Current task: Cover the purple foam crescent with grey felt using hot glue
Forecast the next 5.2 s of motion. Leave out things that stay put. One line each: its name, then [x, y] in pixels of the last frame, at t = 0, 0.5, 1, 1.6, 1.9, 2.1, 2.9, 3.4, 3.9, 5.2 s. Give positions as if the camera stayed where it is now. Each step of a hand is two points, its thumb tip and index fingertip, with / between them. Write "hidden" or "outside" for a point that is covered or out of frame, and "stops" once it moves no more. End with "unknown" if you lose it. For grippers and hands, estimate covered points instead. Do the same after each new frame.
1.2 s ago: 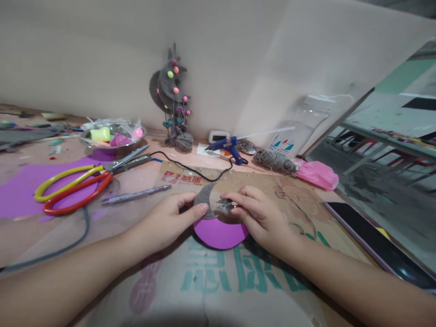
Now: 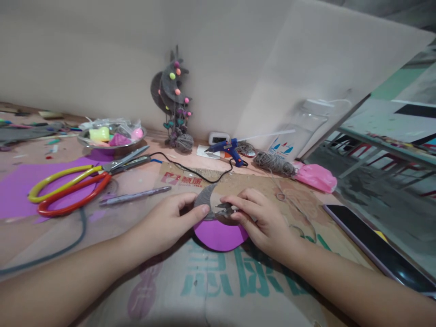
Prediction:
left hand: [212, 206]/[220, 205] [216, 205]/[222, 205] [212, 205]/[220, 201] [213, 207]/[220, 208] [213, 208]/[220, 207] [213, 209]/[220, 210] [212, 208]/[214, 216] [212, 208]/[218, 207] stops

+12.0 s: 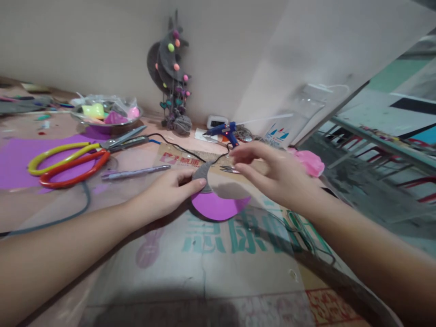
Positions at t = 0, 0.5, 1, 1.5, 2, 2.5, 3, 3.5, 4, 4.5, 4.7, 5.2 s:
small metal thread snips: [233, 170] [233, 165] [226, 182] [224, 184] [221, 188] [220, 188] [224, 183] [221, 187] [221, 187] [225, 182] [223, 186] [221, 186]
left hand: [209, 182]/[211, 191] [209, 182]/[210, 192] [210, 182]/[218, 186] [208, 180]/[217, 180] stops
right hand: [236, 169]/[229, 156] [239, 164]/[236, 167] [226, 187]/[218, 175] [226, 189]/[218, 179] [223, 193]/[215, 183] [222, 191]/[214, 183] [225, 189]/[217, 181] [224, 193]/[217, 183] [225, 190]/[217, 183] [226, 188]/[220, 180] [225, 190]/[218, 182] [224, 191]/[217, 184]

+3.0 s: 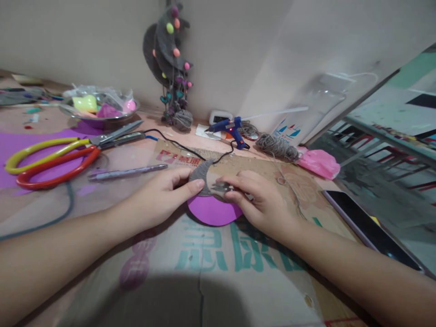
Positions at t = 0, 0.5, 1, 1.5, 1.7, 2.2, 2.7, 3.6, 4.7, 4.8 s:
left hand: [206, 182]/[216, 184] [207, 182]/[217, 185] [207, 183]/[216, 185] [208, 181]/[218, 184] [209, 181]/[218, 186] [208, 181]/[216, 185] [209, 182]/[216, 186] [208, 184]/[209, 195] stops

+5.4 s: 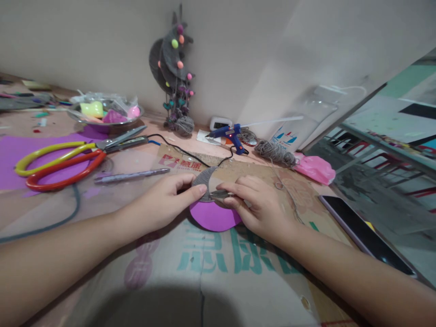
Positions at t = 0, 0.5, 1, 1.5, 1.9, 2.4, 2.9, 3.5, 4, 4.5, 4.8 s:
small metal thread snips: [223, 194] [223, 195] [224, 194] [223, 196] [227, 190] [237, 181] [223, 194] stops
right hand: [227, 199]/[219, 190] [225, 200]/[218, 190] [226, 198]/[219, 190] [226, 201]/[218, 191] [230, 195]/[222, 185] [236, 187]/[229, 174] [224, 201]/[220, 190] stops

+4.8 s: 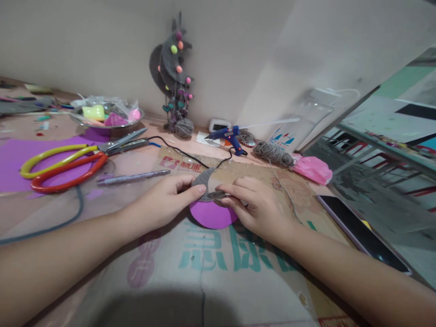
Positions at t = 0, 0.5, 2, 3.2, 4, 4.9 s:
purple foam crescent with grey-covered tip: [208, 211] [210, 211] [209, 211] [209, 211] [211, 197] [214, 197]
small metal thread snips: [221, 194] [225, 191] [227, 190] [222, 194] [255, 182] [245, 172]
left hand: [208, 188]/[213, 196] [209, 187]/[213, 196] [208, 187]/[213, 195] [209, 189]/[210, 198] [205, 178]/[204, 189] [204, 172]/[198, 184]
right hand: [224, 200]/[218, 191] [227, 196]/[221, 189] [227, 196]/[222, 189] [222, 199]/[217, 192] [240, 188]/[241, 182] [244, 175]/[235, 164]

